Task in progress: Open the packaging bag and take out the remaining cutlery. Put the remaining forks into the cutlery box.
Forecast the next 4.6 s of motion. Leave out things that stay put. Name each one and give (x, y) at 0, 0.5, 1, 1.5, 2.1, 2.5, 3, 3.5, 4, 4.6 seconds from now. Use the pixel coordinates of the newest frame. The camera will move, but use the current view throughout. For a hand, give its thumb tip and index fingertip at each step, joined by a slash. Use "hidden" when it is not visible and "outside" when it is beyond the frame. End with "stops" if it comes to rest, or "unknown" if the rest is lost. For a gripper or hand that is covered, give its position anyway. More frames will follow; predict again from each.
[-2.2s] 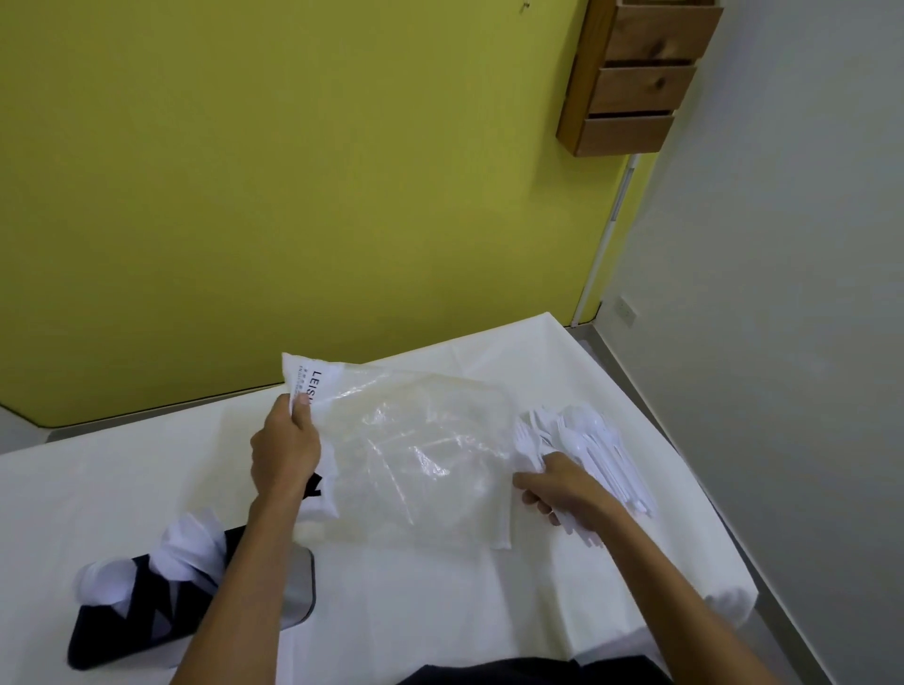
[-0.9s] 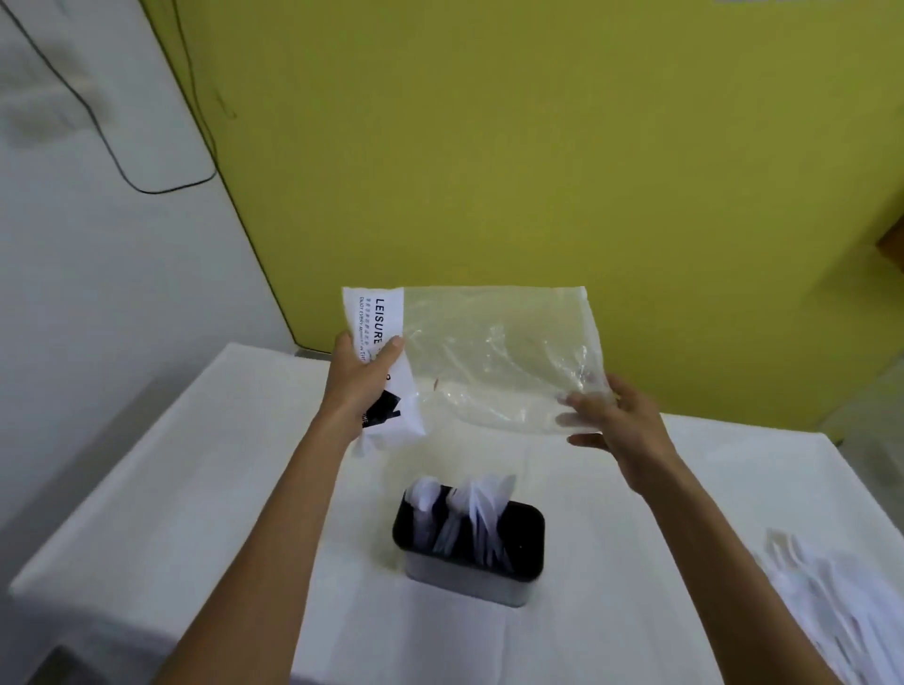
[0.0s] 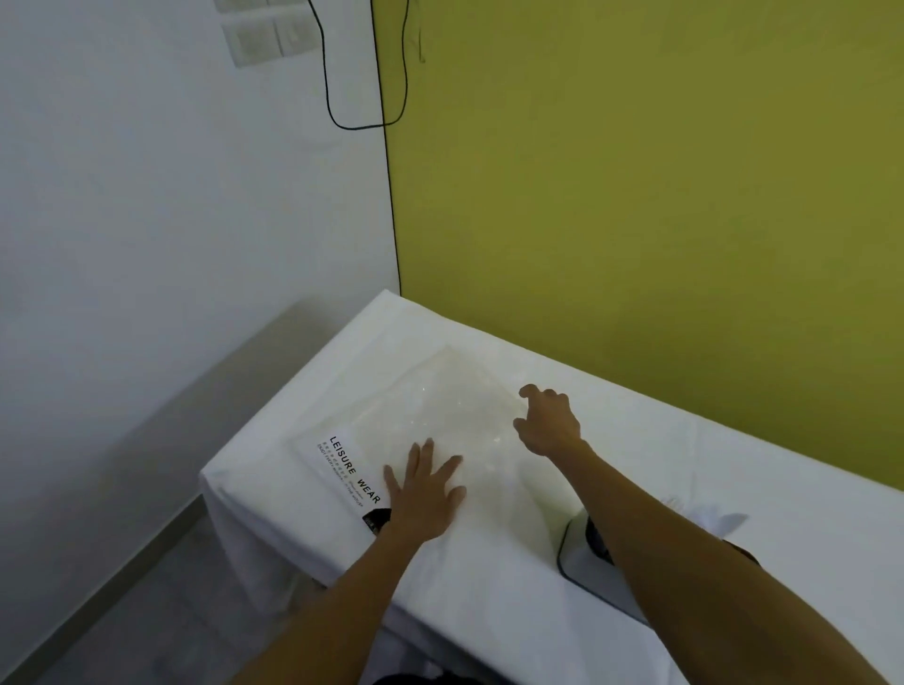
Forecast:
clear plastic packaging bag with white label: (417, 445) (413, 425) stops
left hand: (463, 483)/(459, 453) (566, 415)/(560, 390) outside outside outside outside (878, 662)/(885, 645) outside (887, 651)/(887, 647) (879, 666)/(891, 661)
right hand: (521, 419)/(526, 393) (594, 405)/(591, 390) (903, 566)/(890, 549) outside outside outside outside outside outside outside

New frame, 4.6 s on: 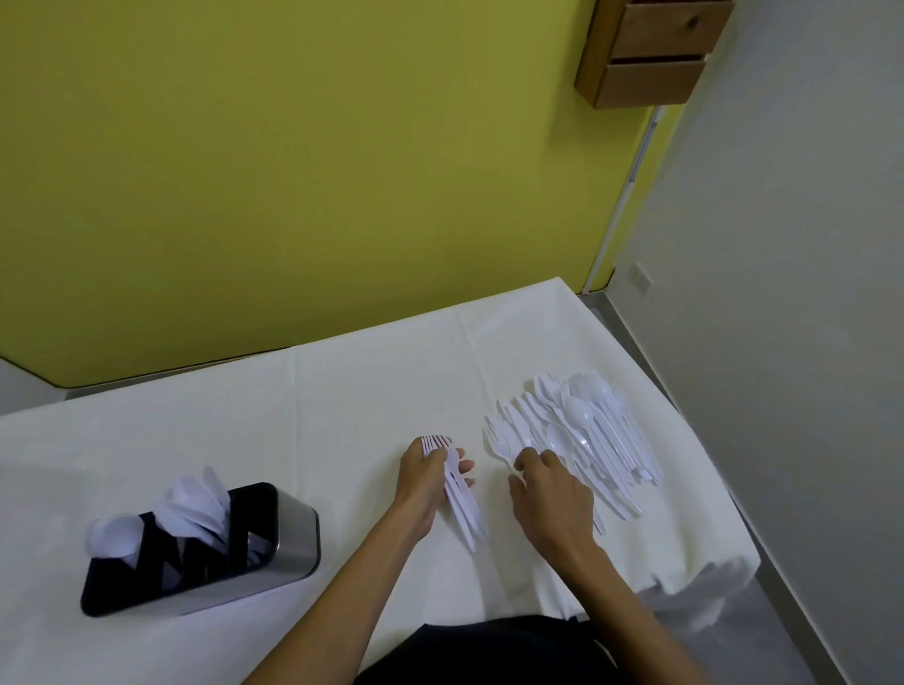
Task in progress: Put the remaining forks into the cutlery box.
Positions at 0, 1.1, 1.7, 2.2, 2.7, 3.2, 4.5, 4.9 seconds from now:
left hand: (447, 457)/(454, 446) (451, 432)/(457, 427) (473, 446)/(480, 442) (472, 447)/(477, 442) (469, 446)/(477, 440) (476, 446)/(480, 444) (473, 446)/(482, 439) (472, 410)/(471, 430)
right hand: (518, 472)/(522, 476) (543, 462)/(546, 449) (574, 474)/(573, 447) (585, 484)/(583, 467) (576, 484)/(582, 474) (575, 475)/(582, 470) (519, 440)/(528, 436) (526, 447)/(523, 451)

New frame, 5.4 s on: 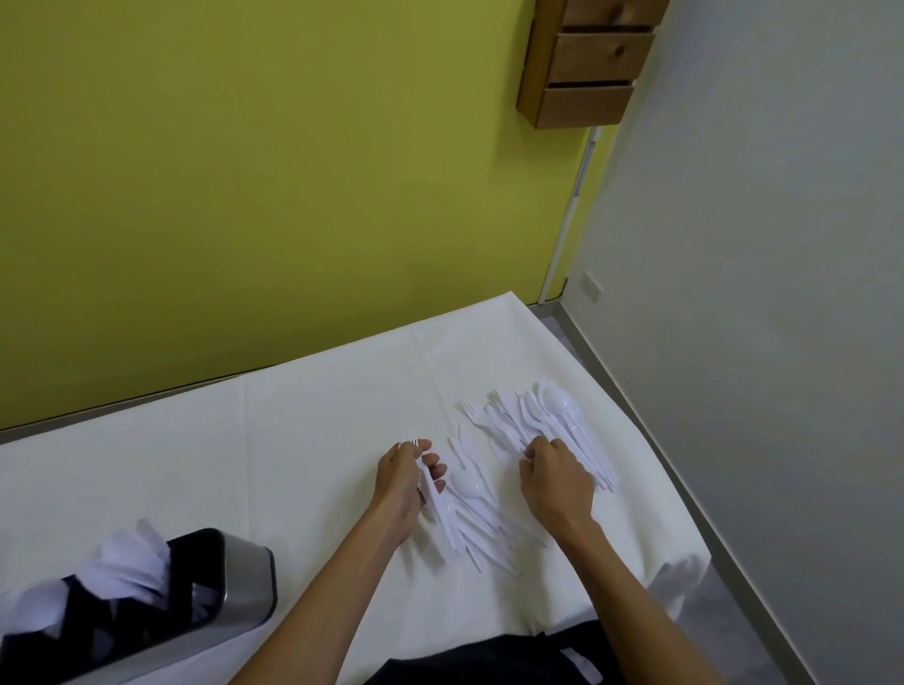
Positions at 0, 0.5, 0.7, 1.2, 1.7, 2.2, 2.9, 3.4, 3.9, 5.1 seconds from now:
bunch of white plastic forks: (435, 500) (447, 481) (437, 476) (289, 467) outside outside (78, 587) (98, 573) (101, 577) (90, 618)
left hand: (416, 458)/(430, 453) (437, 411)/(448, 428) (414, 414)/(423, 429) (228, 409)/(246, 433) outside outside (77, 573)/(25, 541) (89, 572)/(83, 543) (58, 590)/(66, 550) (428, 518)/(443, 495)
right hand: (537, 455)/(535, 465) (459, 481)/(457, 498) (465, 467)/(474, 491) (339, 466)/(305, 488) (172, 567)/(176, 568) (176, 564)/(172, 569) (172, 563)/(168, 577) (161, 566)/(163, 574) (169, 568)/(164, 574) (504, 511)/(502, 492)

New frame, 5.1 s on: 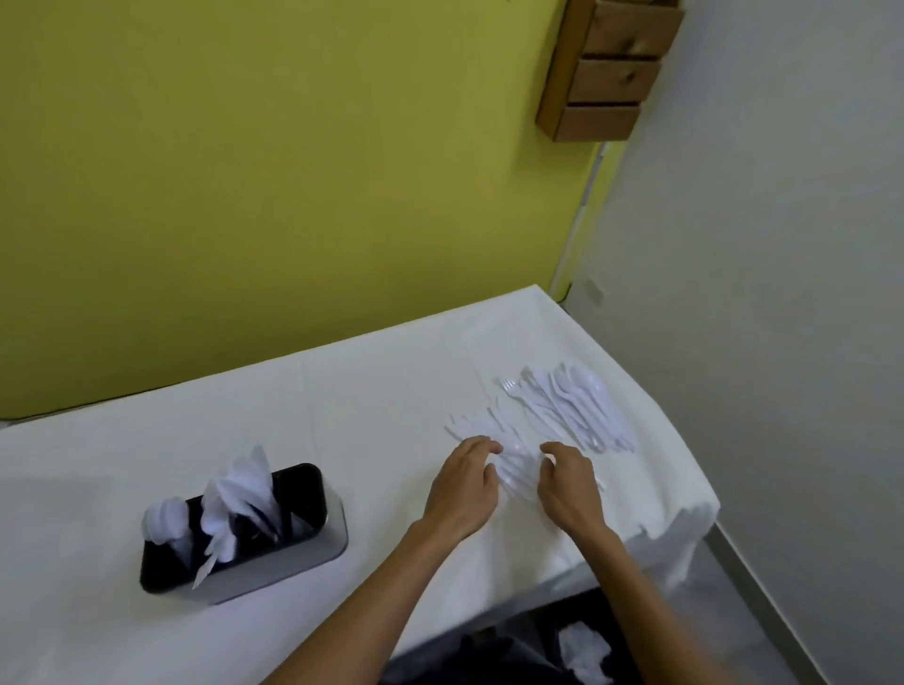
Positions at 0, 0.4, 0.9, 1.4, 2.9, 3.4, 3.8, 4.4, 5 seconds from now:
bunch of white plastic forks: hidden (532, 400) (514, 431) (493, 440) (488, 450) (503, 443) (494, 447) stops
left hand: (488, 462)/(499, 445) (509, 466)/(518, 449) (503, 399)/(489, 406) (494, 415)/(498, 408) (490, 414)/(499, 402) (509, 390)/(509, 401) (494, 397)/(498, 400) (492, 383)/(493, 402) (493, 404)/(495, 412)
right hand: (549, 462)/(544, 449) (560, 430)/(561, 418) (535, 447)/(536, 454) (557, 425)/(552, 414) (540, 424)/(545, 427) (525, 444)/(538, 460) (572, 410)/(572, 409) (535, 428)/(550, 437) (559, 427)/(562, 417)

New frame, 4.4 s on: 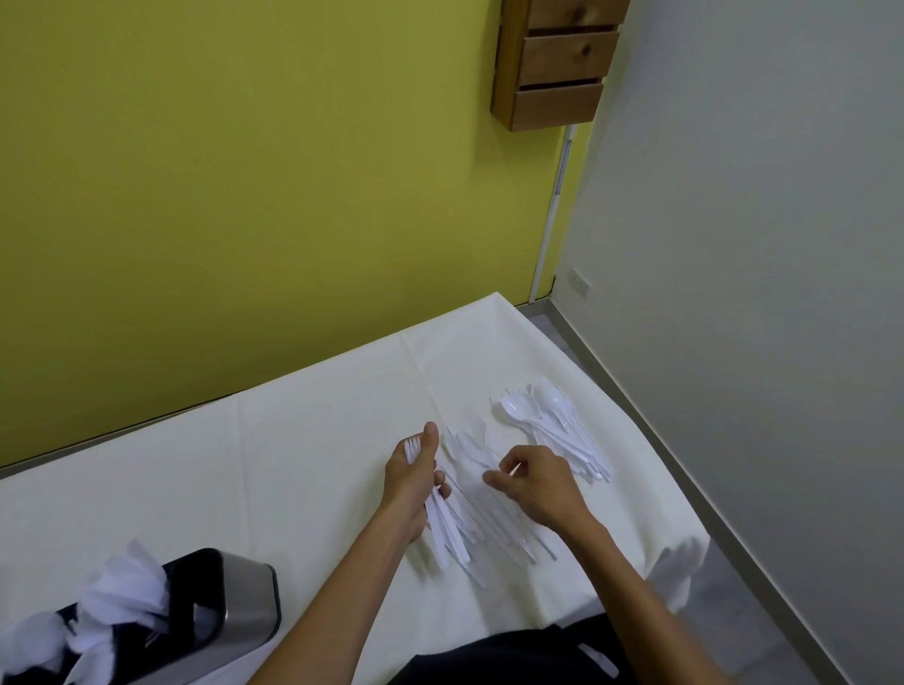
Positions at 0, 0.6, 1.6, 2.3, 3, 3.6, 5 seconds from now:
bunch of white plastic forks: (436, 500) (438, 497) (425, 495) (459, 493) (453, 493) (430, 484) outside
left hand: (432, 422)/(438, 441) (437, 443)/(440, 454) (399, 417)/(413, 450) (481, 420)/(473, 439) (441, 438)/(450, 450) (415, 428)/(418, 443) outside
right hand: (484, 470)/(503, 480) (517, 462)/(522, 448) (579, 433)/(583, 423) (480, 472)/(488, 485) (490, 443)/(489, 464) (572, 436)/(566, 420) (201, 605)/(179, 561)

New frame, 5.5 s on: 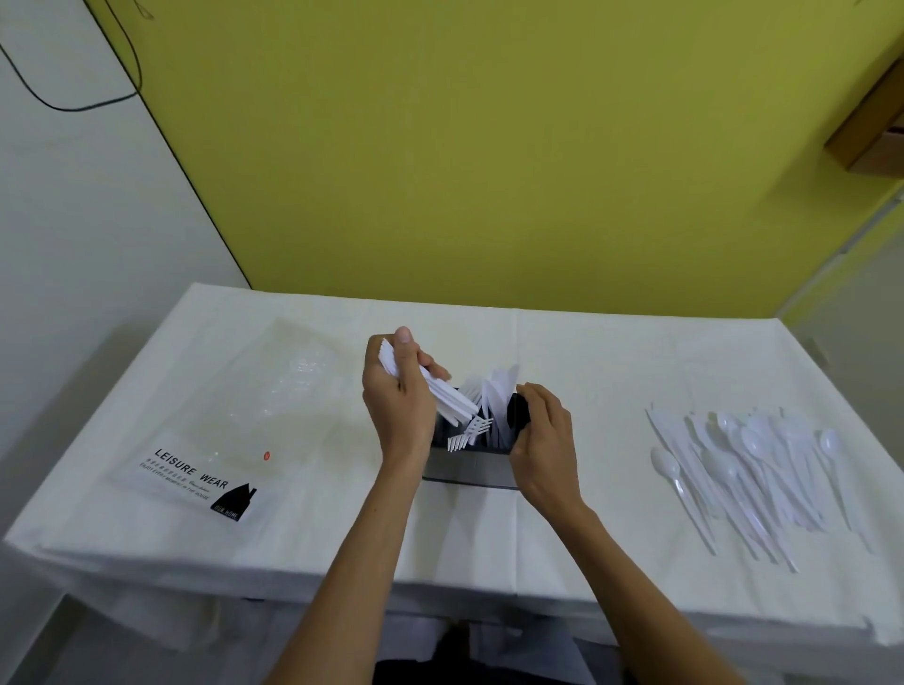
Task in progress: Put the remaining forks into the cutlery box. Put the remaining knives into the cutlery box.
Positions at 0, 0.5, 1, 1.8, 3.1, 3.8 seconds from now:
bunch of white plastic forks: (429, 384) (464, 402) (468, 394) hidden (465, 408) (465, 408)
bunch of white plastic spoons: (681, 493) (681, 493) (681, 493) (681, 493) (679, 474) (692, 481)
left hand: (400, 330)/(415, 356) (470, 387)/(472, 385) (494, 414)/(450, 363) (517, 406)/(490, 359) (672, 447)/(667, 458) (698, 449)/(705, 440)
right hand: (535, 433)/(524, 392) (535, 428)/(519, 395) (533, 430)/(516, 397) (531, 415)/(513, 401) (707, 504)/(695, 511) (757, 498)/(762, 505)

